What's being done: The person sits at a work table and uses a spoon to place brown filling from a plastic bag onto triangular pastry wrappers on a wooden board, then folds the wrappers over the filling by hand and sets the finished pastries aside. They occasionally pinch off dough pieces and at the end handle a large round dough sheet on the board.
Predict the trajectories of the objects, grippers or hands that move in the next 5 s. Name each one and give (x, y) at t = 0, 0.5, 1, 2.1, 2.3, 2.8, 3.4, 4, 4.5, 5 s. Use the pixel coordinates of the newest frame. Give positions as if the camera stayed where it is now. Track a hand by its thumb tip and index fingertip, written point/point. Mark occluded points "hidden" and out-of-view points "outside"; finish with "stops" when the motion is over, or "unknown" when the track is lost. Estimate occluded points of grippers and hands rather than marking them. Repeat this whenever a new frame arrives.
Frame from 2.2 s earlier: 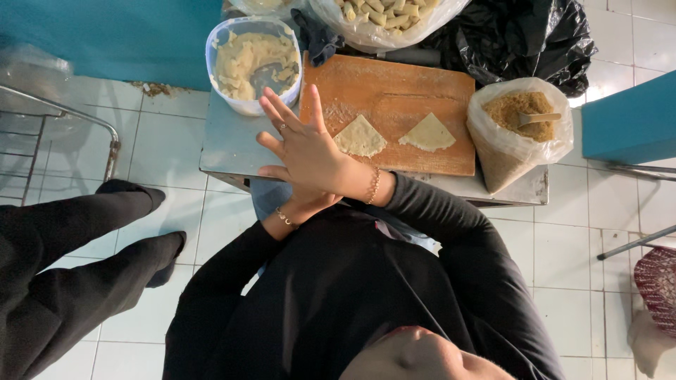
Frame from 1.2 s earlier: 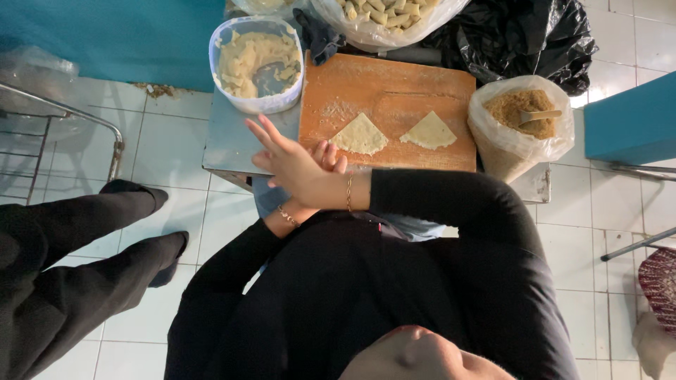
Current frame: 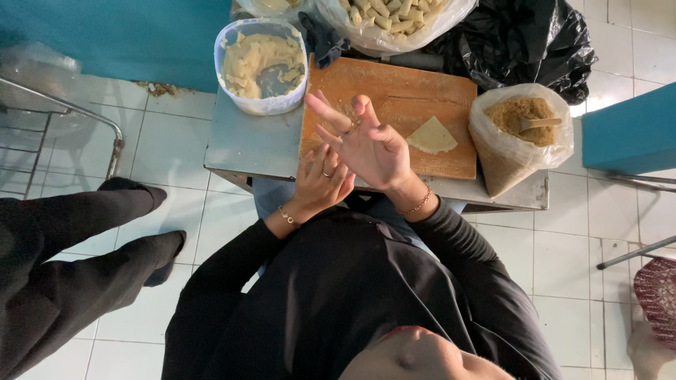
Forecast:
pale plastic spoon: (539, 123) (539, 123) (539, 123) (538, 124) (550, 131) (533, 132) (550, 132) (494, 130) (391, 127) (387, 130)
left hand: (350, 174)/(342, 157) (351, 174)/(347, 155) (350, 173)/(344, 155) (344, 173)/(337, 153) (343, 174)/(337, 154) (342, 174)/(337, 155) (331, 164)/(317, 138) (327, 159)/(319, 131) (323, 158)/(320, 142) (343, 157)/(357, 136)
right hand: (370, 134)/(359, 114) (303, 131)/(307, 111) (357, 136)/(356, 123) (552, 122)/(547, 134) (571, 141)/(565, 148) (557, 132)/(547, 141) (594, 137)/(573, 151) (541, 128)/(533, 128) (415, 116)/(410, 130) (409, 120)/(405, 132)

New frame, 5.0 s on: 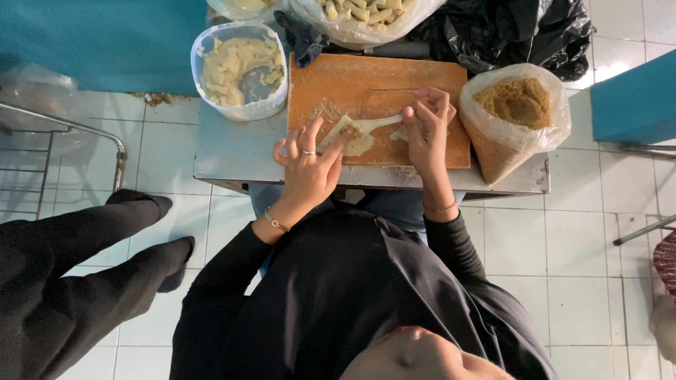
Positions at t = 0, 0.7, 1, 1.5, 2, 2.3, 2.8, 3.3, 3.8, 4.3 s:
pale plastic spoon: (380, 122) (383, 120) (434, 106) (457, 108) (455, 107) (456, 106) (480, 101) (530, 103) stops
left hand: (338, 154)/(350, 132) (334, 155)/(342, 137) (362, 153)/(372, 131) (405, 146)/(430, 122) (405, 142)/(422, 121) (403, 144)/(420, 122) (412, 137)/(417, 129) (391, 124)/(390, 115) (323, 151)/(311, 145) (327, 149)/(323, 145)
right hand: (402, 110)/(400, 123) (409, 107)/(407, 120) (465, 91)/(460, 110) (481, 91)/(481, 99) (475, 88)/(479, 98) (476, 87)/(477, 98) (516, 84)/(511, 92) (555, 105)/(554, 116) (371, 147)/(379, 135) (362, 145)/(368, 139)

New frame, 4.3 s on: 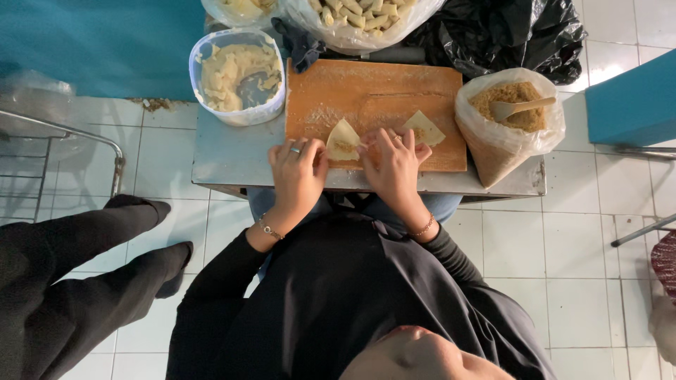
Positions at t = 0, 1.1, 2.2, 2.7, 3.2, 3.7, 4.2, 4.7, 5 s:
triangular pastry wrapper: (343, 142) (345, 140) (344, 130) (346, 132) (343, 130) stops
left hand: (325, 153)/(321, 149) (340, 166)/(342, 149) (343, 147)/(333, 138) (340, 152)/(337, 146) (341, 148)/(337, 144) (338, 146)/(337, 140) (336, 147)/(338, 141) (332, 147)/(337, 136) (333, 147)/(339, 134)
right hand: (360, 148)/(366, 142) (358, 162)/(359, 130) (349, 146)/(348, 139) (361, 155)/(353, 143) (351, 150)/(349, 139) (349, 145)/(346, 139) (353, 145)/(349, 136) (349, 143)/(344, 136) (350, 141)/(344, 130)

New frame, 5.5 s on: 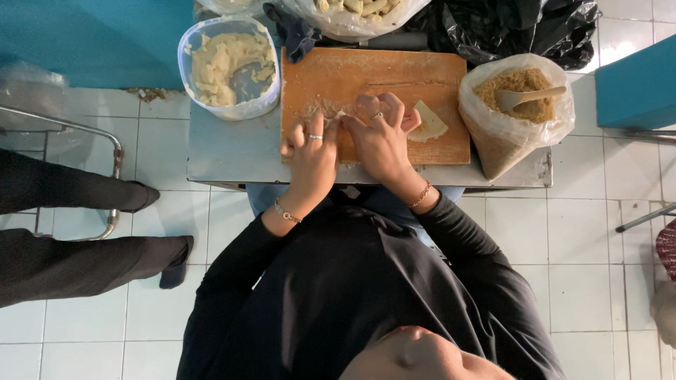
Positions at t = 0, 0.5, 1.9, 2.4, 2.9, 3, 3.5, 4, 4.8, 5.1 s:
triangular pastry wrapper: (338, 117) hidden (335, 104) (334, 110) (203, 103) (205, 101) (216, 98) (251, 98) (259, 104) (271, 108)
left hand: (328, 145)/(336, 118) (330, 138)/(331, 109) (334, 127)/(327, 97) (338, 122)/(328, 100) (214, 106)/(193, 101) (214, 105)/(196, 98) (223, 103)/(208, 94) (257, 105)/(247, 104) (277, 112)/(264, 114) (279, 113)/(268, 103)
right hand: (352, 131)/(343, 121) (355, 134)/(345, 113) (351, 110)/(337, 96) (351, 116)/(337, 82) (291, 90)/(263, 68) (284, 91)/(254, 68) (288, 83)/(261, 63) (315, 112)/(310, 86) (317, 136)/(318, 110) (332, 133)/(338, 99)

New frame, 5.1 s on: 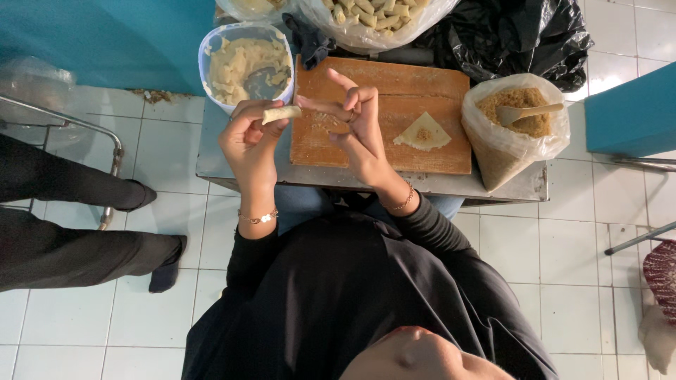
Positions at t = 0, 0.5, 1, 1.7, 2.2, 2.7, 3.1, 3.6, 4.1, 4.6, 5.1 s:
triangular pastry wrapper: (281, 113) (286, 117) (286, 117) (289, 116) (296, 125) (298, 124) (301, 126) (315, 120) hidden hidden hidden
left hand: (288, 118)/(278, 107) (296, 123)/(287, 117) (297, 125)/(288, 120) (300, 127)/(292, 122) (301, 128)/(298, 120) (307, 130)/(298, 121) (307, 131)/(296, 126) (312, 128)/(308, 127) (362, 142)/(362, 130) (400, 143)/(391, 132) (411, 139)/(409, 135)
right hand: (338, 140)/(347, 107) (331, 141)/(339, 127) (337, 143)/(343, 132) (341, 137)/(338, 141) (348, 137)/(354, 134) (339, 146)/(344, 145) (349, 147)/(362, 128) (326, 133)/(335, 120) (400, 60)/(410, 36) (443, 146)/(454, 133) (437, 141)/(442, 141)

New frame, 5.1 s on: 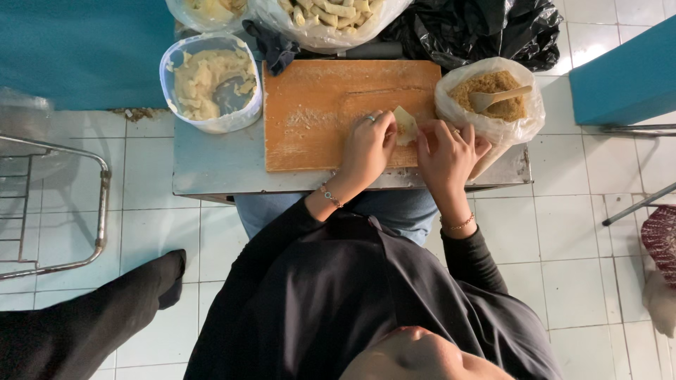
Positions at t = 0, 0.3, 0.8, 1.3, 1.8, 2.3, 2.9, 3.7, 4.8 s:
triangular pastry wrapper: (405, 127) (406, 123) (404, 122) (405, 123) (403, 119) (404, 116) (401, 117) (400, 114) (401, 111)
left hand: (393, 132)/(390, 129) (401, 131)/(403, 121) (391, 138)/(404, 118) (388, 139)/(396, 132) (398, 130)/(395, 130) (400, 128)/(391, 125) (389, 135)/(389, 129) (392, 126)/(392, 116) (387, 128)/(389, 123)
right hand: (419, 131)/(424, 131) (418, 130)/(428, 110) (415, 138)/(419, 118) (410, 149)/(418, 118) (411, 135)/(414, 126) (407, 129)/(401, 110) (421, 144)/(412, 133) (407, 126)/(405, 113) (410, 127)/(406, 119)

